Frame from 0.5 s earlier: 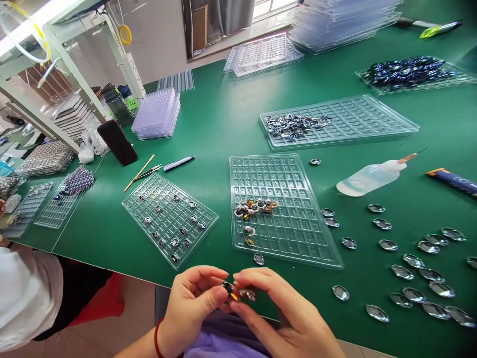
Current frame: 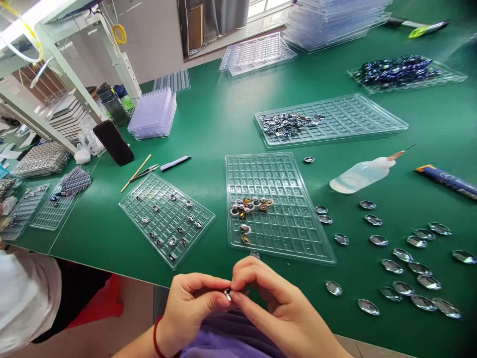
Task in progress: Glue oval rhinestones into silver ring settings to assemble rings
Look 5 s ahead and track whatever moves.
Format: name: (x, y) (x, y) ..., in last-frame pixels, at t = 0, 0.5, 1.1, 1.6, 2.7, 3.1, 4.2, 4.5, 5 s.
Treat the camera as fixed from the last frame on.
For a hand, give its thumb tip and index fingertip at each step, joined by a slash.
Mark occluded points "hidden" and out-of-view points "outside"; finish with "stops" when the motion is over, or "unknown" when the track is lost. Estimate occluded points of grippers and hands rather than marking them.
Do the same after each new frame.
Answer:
silver ring with amber stone: (228, 294) (226, 295) (238, 312) (231, 286) hidden hidden (185, 258) (190, 279) (210, 288)
left hand: (233, 302)/(228, 287) (233, 303)/(232, 287) (233, 302)/(232, 289) (232, 283)/(231, 271) unknown
right hand: (235, 289)/(236, 297) (233, 296)/(237, 307) (252, 313)/(229, 318) (247, 289)/(231, 288) (266, 252)/(259, 241) unknown

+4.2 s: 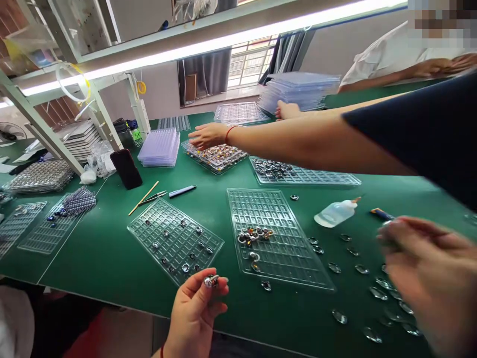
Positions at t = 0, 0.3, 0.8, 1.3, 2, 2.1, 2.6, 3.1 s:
silver ring with amber stone: (212, 282) (219, 305) (244, 314) (271, 327) (279, 332) (286, 337) outside outside
left hand: (214, 280)/(211, 270) (218, 303)/(216, 290) (239, 310)/(237, 298) (256, 323)/(273, 319) (270, 339)/(275, 323) (269, 339)/(273, 323) outside/(281, 317) outside
right hand: (357, 255)/(346, 250) (236, 324)/(237, 313) (246, 314)/(247, 306) (271, 327)/(268, 324) (272, 324)/(253, 318) (272, 328)/(256, 329) (288, 345)/(279, 351) (274, 355)/(256, 354)

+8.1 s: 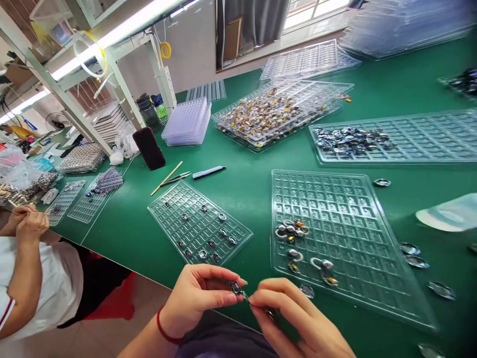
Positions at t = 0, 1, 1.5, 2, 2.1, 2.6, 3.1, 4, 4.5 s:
silver ring with amber stone: hidden (274, 320) (279, 326) (284, 320) (284, 320) (282, 314) (282, 318) (257, 312) (279, 318)
oval rhinestone: (236, 288) (245, 301) (248, 303) (248, 305) (249, 305) (249, 308) (248, 308) (248, 308) (244, 301)
left hand: (244, 305)/(238, 281) (244, 306)/(246, 288) (252, 315)/(249, 292) (251, 313)/(253, 296) (250, 313)/(252, 295) (251, 315)/(253, 299) (251, 315)/(253, 298) (257, 317)/(257, 304) (253, 312)/(246, 296)

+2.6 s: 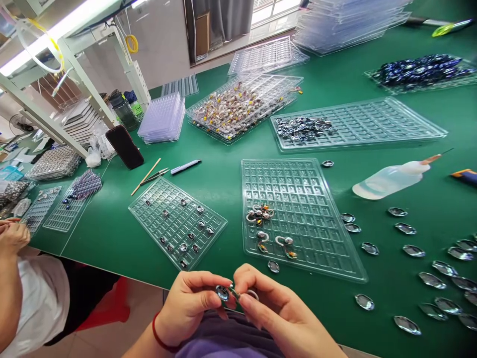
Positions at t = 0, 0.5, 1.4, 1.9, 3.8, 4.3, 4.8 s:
silver ring with amber stone: (247, 294) (248, 297) (229, 296) (248, 298) hidden (189, 244) (273, 314)
oval rhinestone: (222, 293) (221, 293) (221, 294) (218, 288) hidden (170, 253) (236, 295)
right hand: (240, 293)/(241, 304) (244, 295)/(241, 306) (234, 302)/(220, 305) (229, 292)/(227, 305) (102, 124)/(107, 121) (179, 246)/(181, 248) (273, 311)/(261, 315)

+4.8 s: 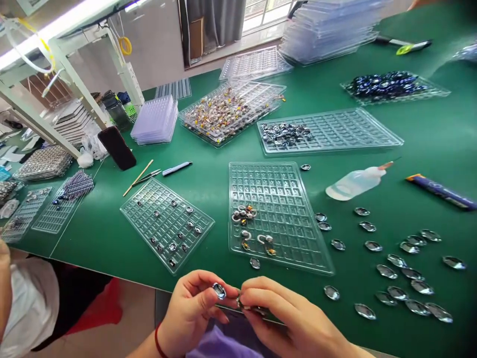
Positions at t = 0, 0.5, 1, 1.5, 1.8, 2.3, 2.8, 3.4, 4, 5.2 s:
silver ring with amber stone: (250, 306) (257, 309) (239, 305) (254, 312) (251, 303) (247, 289) (238, 290) (242, 297) (244, 306) (237, 286)
oval rhinestone: (218, 290) (234, 295) (230, 299) (227, 304) (230, 298) (233, 287) (235, 288) (232, 283) (235, 286) (227, 275)
left hand: (218, 291)/(220, 284) (234, 298)/(232, 288) (234, 307)/(229, 293) (232, 308)/(224, 296) (239, 317)/(227, 304) (234, 291)/(232, 282) (242, 300)/(239, 285) (237, 285)/(233, 276) (240, 287)/(237, 281) (233, 276)/(228, 269)
right hand: (250, 304)/(239, 307) (259, 307)/(258, 319) (243, 307)/(237, 316) (240, 310)/(225, 310) (239, 316)/(229, 322) (252, 294)/(245, 289) (239, 287)/(247, 297) (264, 312)/(240, 315) (262, 310)/(247, 310) (335, 309)/(322, 270)

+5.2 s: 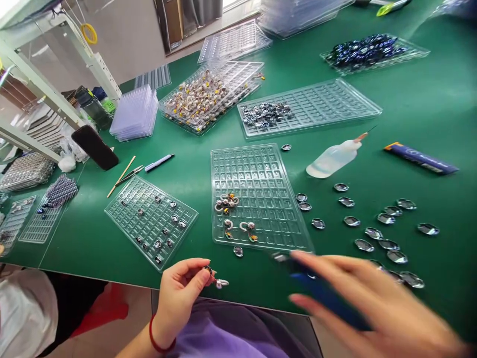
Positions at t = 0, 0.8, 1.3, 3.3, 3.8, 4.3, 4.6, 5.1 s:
silver ring with amber stone: (218, 280) (221, 270) (220, 268) (197, 257) (226, 293) (252, 298) (253, 304) (253, 313)
oval rhinestone: (208, 271) (211, 271) (210, 268) (189, 262) (217, 279) (241, 288) (243, 294) (246, 298)
blue-handled pliers: (319, 286) (254, 283) (249, 281) hidden outside outside stops
left hand: (212, 271)/(209, 264) (215, 275)/(210, 270) (213, 272)/(206, 267) (195, 266)/(190, 261) (222, 284)/(214, 279) (250, 297)/(243, 285) (252, 301)/(242, 287) (260, 313)/(248, 295)
right hand: (309, 293)/(296, 256) (271, 288)/(239, 268) (273, 289)/(237, 266) unknown

